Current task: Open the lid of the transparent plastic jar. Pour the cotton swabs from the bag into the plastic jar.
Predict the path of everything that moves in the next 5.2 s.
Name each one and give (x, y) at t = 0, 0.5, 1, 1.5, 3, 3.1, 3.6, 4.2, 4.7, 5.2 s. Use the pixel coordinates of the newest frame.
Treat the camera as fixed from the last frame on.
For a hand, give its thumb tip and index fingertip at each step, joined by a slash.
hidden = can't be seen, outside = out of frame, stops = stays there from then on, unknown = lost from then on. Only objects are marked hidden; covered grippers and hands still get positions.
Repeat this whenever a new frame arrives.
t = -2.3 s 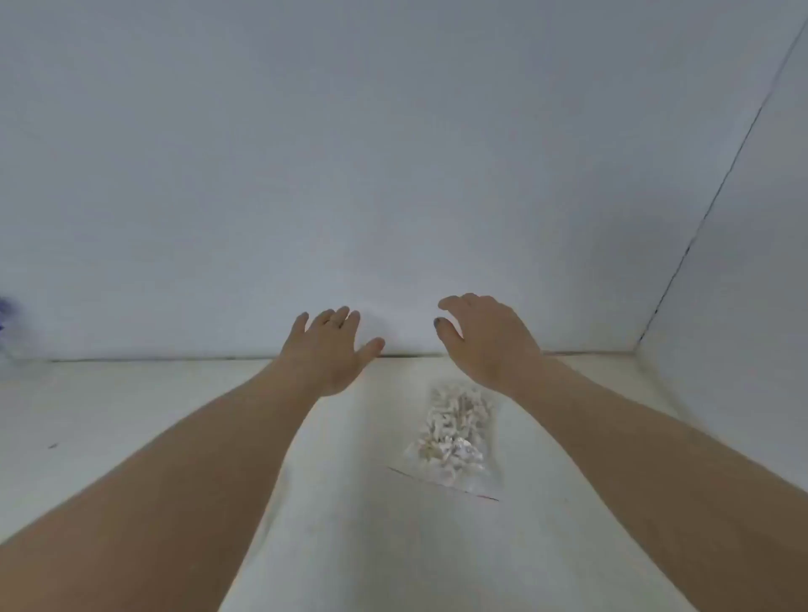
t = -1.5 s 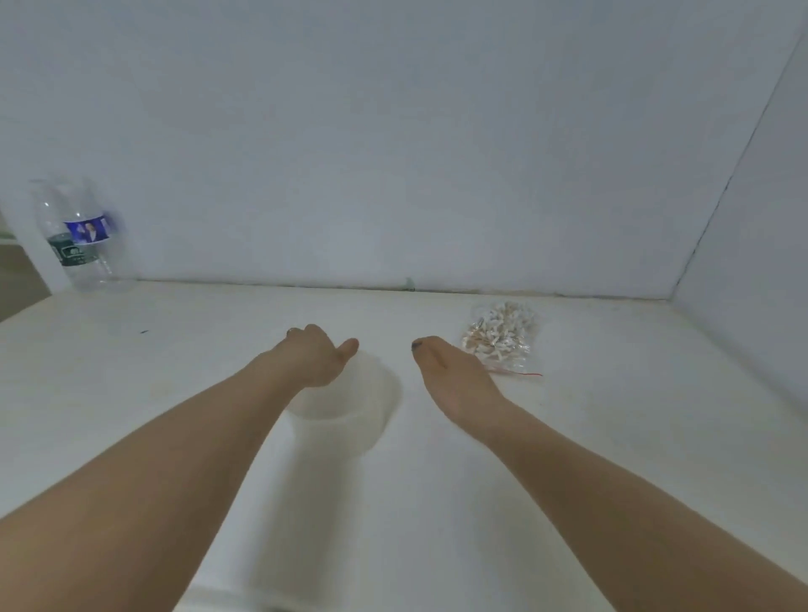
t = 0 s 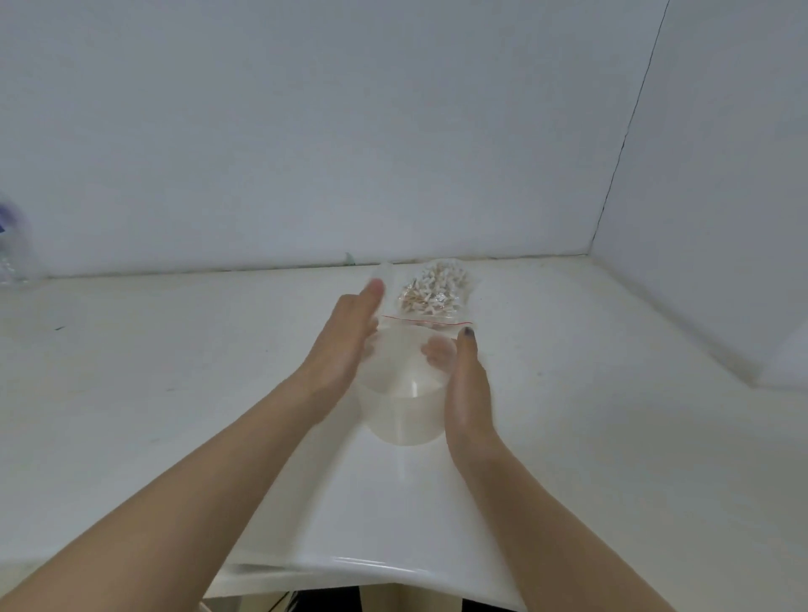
transparent plastic jar: (407, 385) (398, 383) (427, 380) stops
round transparent lid: (383, 310) (310, 372) hidden hidden hidden hidden hidden hidden hidden hidden
clear zip bag of cotton swabs: (436, 293) (436, 293) (436, 293) (434, 281) (414, 288) (415, 288) (416, 289) (410, 286) stops
left hand: (379, 272)/(385, 301) (263, 361)/(260, 367) (368, 312)/(376, 291) (416, 314)/(414, 301) (410, 261)/(416, 271) (408, 263)/(416, 273) (413, 261)/(412, 268) (401, 248)/(405, 255) (384, 224)/(388, 232) (373, 228)/(381, 232)
right hand: (457, 333)/(419, 342) (432, 342)/(422, 351) (454, 306)/(444, 313) (462, 276)/(438, 292) (426, 230)/(421, 253) (422, 237)/(424, 258) (428, 241)/(438, 266) (432, 231)/(444, 258) (441, 233)/(453, 259) (436, 262)/(426, 268)

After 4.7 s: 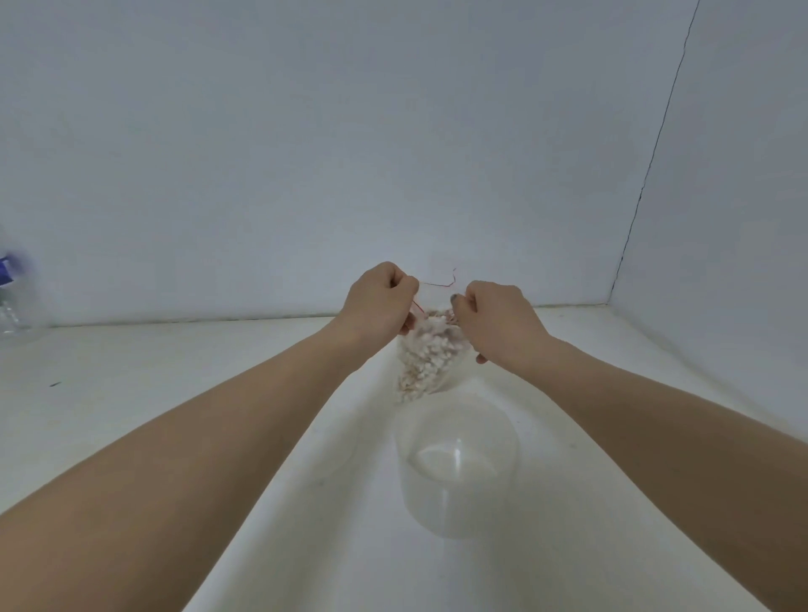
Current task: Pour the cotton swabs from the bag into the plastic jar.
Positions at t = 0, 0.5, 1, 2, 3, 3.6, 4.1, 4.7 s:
clear zip bag of cotton swabs: (431, 343) (429, 344) (385, 284) (410, 343) (425, 317) (419, 300) (406, 298) (412, 306)
left hand: (403, 284)/(408, 292) (392, 289)/(400, 293) (335, 282)/(381, 333) (428, 316)/(432, 327) (459, 314)/(416, 288) (458, 294)/(411, 270) (441, 275)/(410, 277) (432, 279)/(443, 288)
right hand: (463, 292)/(477, 320) (457, 322)/(445, 327) (444, 248)/(421, 255) (496, 390)/(462, 355) (510, 411)/(477, 367) (508, 411)/(476, 366) (472, 400)/(480, 376) (438, 384)/(430, 379)

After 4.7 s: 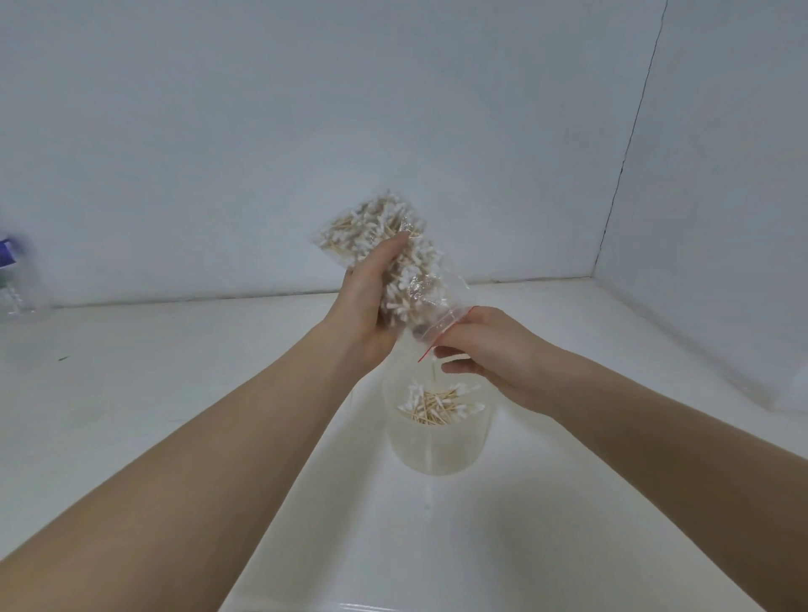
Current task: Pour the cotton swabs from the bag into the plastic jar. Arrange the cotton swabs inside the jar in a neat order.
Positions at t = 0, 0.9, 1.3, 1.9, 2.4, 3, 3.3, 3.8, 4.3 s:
transparent plastic jar: (438, 415) (438, 415) (438, 415) (438, 415) (438, 415) (438, 415) (438, 415) (462, 419) (452, 395)
clear zip bag of cotton swabs: (395, 266) (373, 277) (363, 271) (369, 263) (359, 290) (365, 334) (367, 344) (358, 352) (358, 352)
left hand: (414, 242)/(426, 253) (387, 250)/(402, 259) (376, 242)/(390, 251) (384, 236)/(400, 246) (363, 257)/(377, 271) (360, 321)/(367, 326) (353, 316)/(367, 355) (469, 446)/(429, 373) (459, 460)/(432, 337)
right hand: (421, 339)/(414, 336) (461, 368)/(464, 377) (460, 357)/(449, 346) (435, 346)/(448, 360) (457, 342)/(459, 344) (442, 358)/(430, 363) (458, 380)/(440, 367) (508, 374)/(473, 372) (478, 379)/(458, 360)

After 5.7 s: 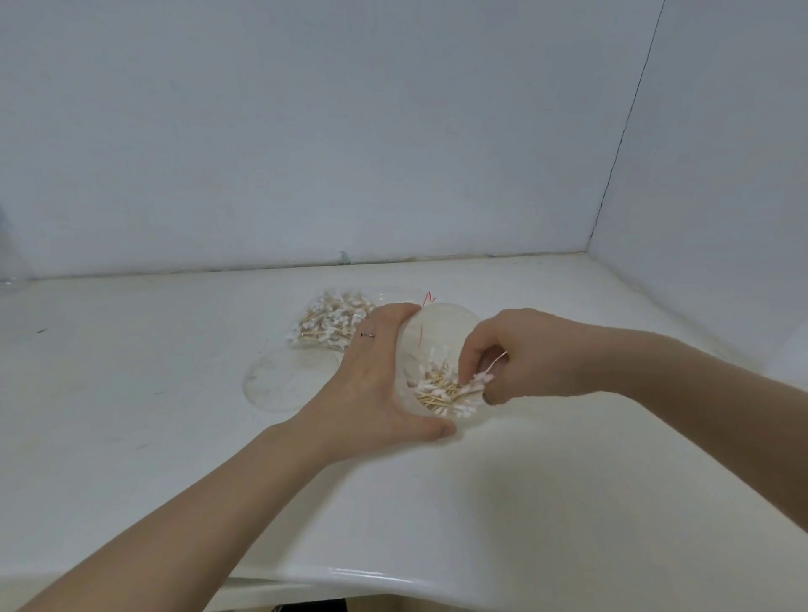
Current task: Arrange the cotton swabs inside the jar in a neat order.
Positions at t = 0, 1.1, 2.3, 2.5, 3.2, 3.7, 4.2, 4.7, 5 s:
transparent plastic jar: (443, 365) (448, 367) (454, 368) stops
left hand: (451, 432)/(424, 310) (454, 430)/(429, 309) (458, 436)/(439, 311) (461, 437)/(443, 310) (457, 439)/(443, 315) (459, 432)/(440, 309) (463, 436)/(452, 313) (464, 433)/(454, 313) (458, 433)/(443, 313)
right hand: (486, 387)/(458, 378) (487, 389)/(453, 377) (448, 387)/(450, 393) (457, 361)/(455, 366) (453, 390)/(419, 408) (462, 367)/(422, 347) (472, 364)/(443, 358) (465, 353)/(420, 348) (482, 359)/(437, 335)

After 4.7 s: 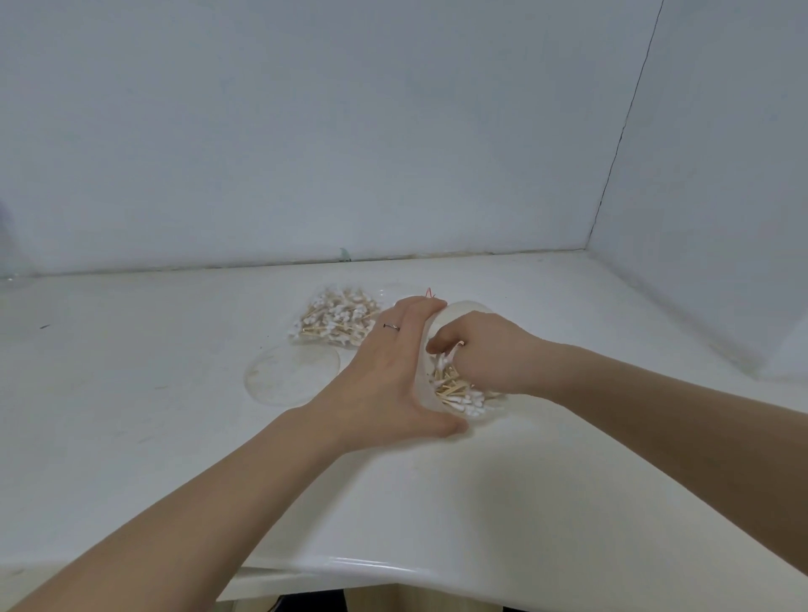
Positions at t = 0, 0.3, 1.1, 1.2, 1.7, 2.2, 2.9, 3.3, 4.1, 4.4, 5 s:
left hand: (464, 426)/(455, 307) (458, 426)/(444, 307) (460, 422)/(442, 302) (461, 422)/(446, 304) (460, 424)/(437, 297) (462, 425)/(459, 301) (462, 426)/(455, 300) (462, 423)/(453, 297) (462, 417)/(454, 324) (457, 414)/(423, 360) (460, 419)/(453, 379)
right hand: (465, 347)/(421, 342) (482, 353)/(438, 330) (463, 357)/(445, 361) (473, 363)/(455, 370) (465, 377)/(449, 371) (457, 380)/(429, 383) (452, 388)/(450, 389) (487, 355)/(463, 364) (481, 389)/(460, 387) (485, 364)/(465, 373) (485, 372)/(466, 377)

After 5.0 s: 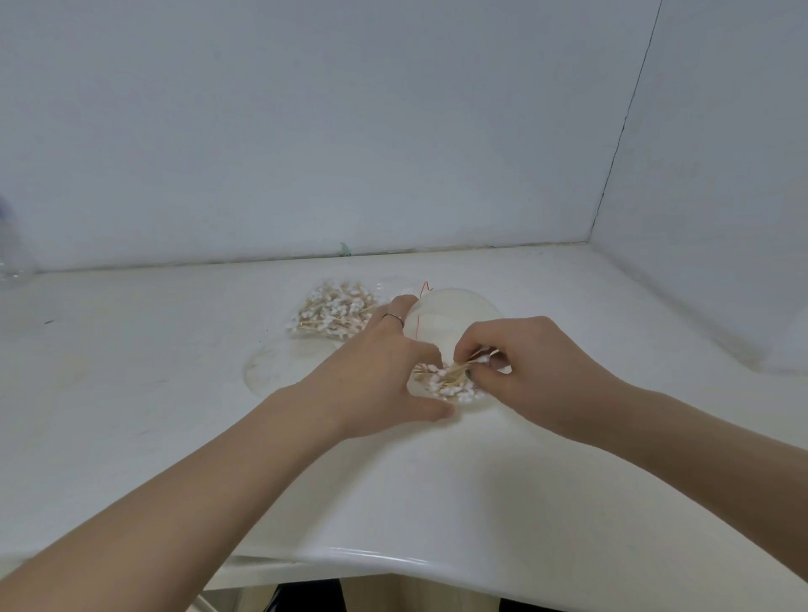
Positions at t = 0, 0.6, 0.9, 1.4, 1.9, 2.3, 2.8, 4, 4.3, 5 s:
bunch of loose cotton swabs: (452, 381) (460, 378) (465, 376) (468, 377) (477, 374) (469, 371) (464, 371) (458, 384) (460, 382) (468, 383)
left hand: (454, 412)/(448, 372) (457, 410)/(445, 377) (461, 408)/(460, 367) (462, 412)/(474, 364) (456, 397)/(479, 363) (437, 396)/(447, 336) (461, 382)/(438, 375) (464, 397)/(410, 380) (466, 397)/(421, 368) (465, 391)/(415, 373)
right hand: (479, 365)/(459, 369) (504, 314)/(485, 323) (518, 338)/(494, 347) (501, 346)/(496, 347) (500, 314)/(494, 280) (502, 315)/(482, 307) (484, 344)/(480, 319) (463, 317)/(425, 320) (477, 351)/(450, 362) (496, 351)/(494, 357)

